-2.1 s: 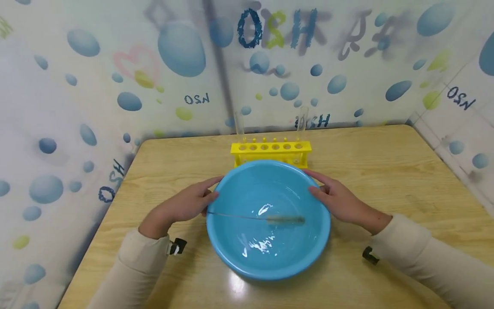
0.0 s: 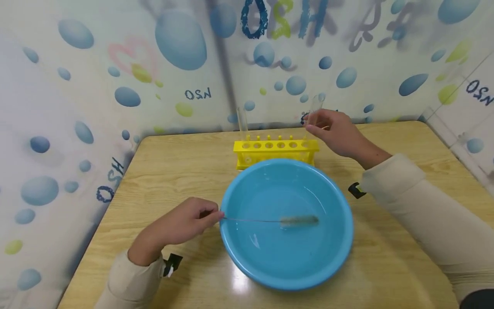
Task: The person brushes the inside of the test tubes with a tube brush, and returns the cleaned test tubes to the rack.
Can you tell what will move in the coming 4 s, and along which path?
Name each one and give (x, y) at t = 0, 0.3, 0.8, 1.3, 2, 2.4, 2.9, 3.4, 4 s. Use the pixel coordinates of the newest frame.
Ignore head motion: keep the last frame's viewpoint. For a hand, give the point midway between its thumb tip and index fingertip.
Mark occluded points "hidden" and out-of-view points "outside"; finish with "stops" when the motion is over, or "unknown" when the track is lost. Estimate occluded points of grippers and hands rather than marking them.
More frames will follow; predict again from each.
wire test tube brush: (267, 221) (264, 216) (260, 216) (255, 206) (245, 186) (238, 180) (238, 180) (246, 181) (252, 189)
clear glass test tube: (312, 124) (322, 117) (353, 145) (330, 179) (338, 185) (337, 187) (338, 188) (338, 188) (335, 192)
left hand: (216, 222) (213, 215) (219, 214) (198, 202) (168, 185) (160, 181) (165, 180) (174, 182) (181, 186)
right hand: (303, 127) (313, 124) (336, 143) (313, 179) (310, 185) (307, 186) (309, 189) (309, 188) (305, 192)

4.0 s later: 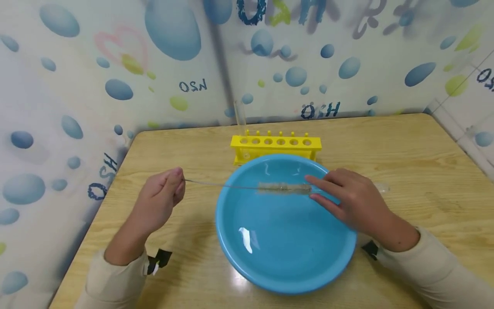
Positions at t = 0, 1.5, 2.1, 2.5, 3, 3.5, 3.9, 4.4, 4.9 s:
wire test tube brush: (245, 187) (260, 193) (273, 192) (284, 194) (299, 195) (315, 195) (313, 196) (310, 192) (307, 191)
clear glass test tube: (339, 189) (326, 194) (328, 193) (328, 193) (329, 194) (329, 194) (327, 195) (325, 191) (322, 190)
left hand: (173, 183) (190, 191) (205, 200) (218, 201) (234, 200) (252, 202) (245, 200) (244, 197) (241, 198)
right hand: (306, 189) (294, 195) (296, 196) (296, 196) (296, 196) (296, 197) (293, 199) (295, 194) (294, 193)

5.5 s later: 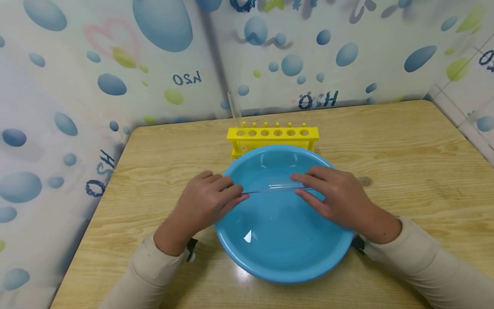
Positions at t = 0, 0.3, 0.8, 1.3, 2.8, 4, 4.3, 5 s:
left hand: (239, 197) (238, 204) (237, 202) (235, 188) (231, 198) (236, 203) (235, 191) (234, 191)

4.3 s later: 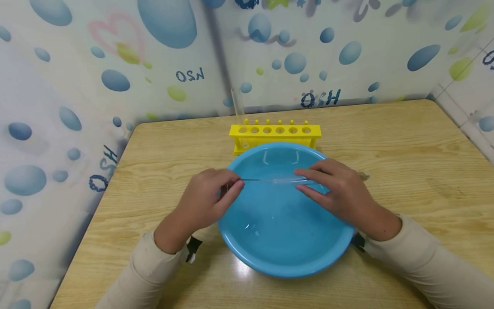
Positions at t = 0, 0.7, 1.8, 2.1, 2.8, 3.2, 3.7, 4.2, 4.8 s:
wire test tube brush: (303, 179) (303, 180) (302, 182) (302, 181) (302, 182) (295, 183) (287, 185) (276, 187) (262, 189)
left hand: (238, 187) (237, 187) (238, 193) (235, 196) (234, 196) (227, 198) (219, 198) (209, 199) (194, 202)

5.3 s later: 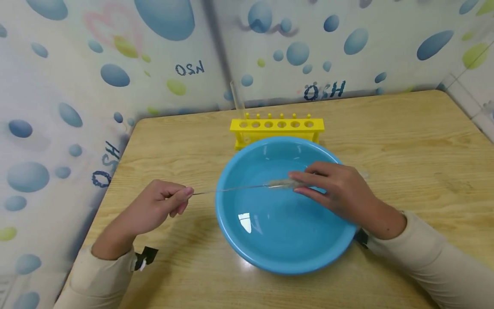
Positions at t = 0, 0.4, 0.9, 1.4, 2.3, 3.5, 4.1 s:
wire test tube brush: (251, 187) (247, 188) (248, 184) (247, 186) (268, 185) (309, 183) (306, 181)
left hand: (180, 202) (177, 203) (183, 196) (183, 195) (198, 195) (240, 198) (236, 193)

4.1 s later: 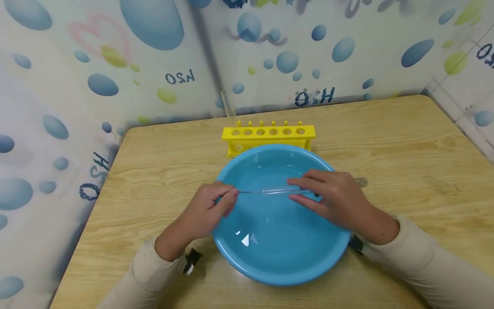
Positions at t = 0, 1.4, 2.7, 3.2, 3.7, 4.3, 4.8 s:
wire test tube brush: (299, 188) (299, 189) (262, 189) (248, 188) (242, 183) (244, 188) (252, 189)
left hand: (229, 202) (236, 200) (193, 199) (180, 195) (177, 190) (178, 201) (180, 201)

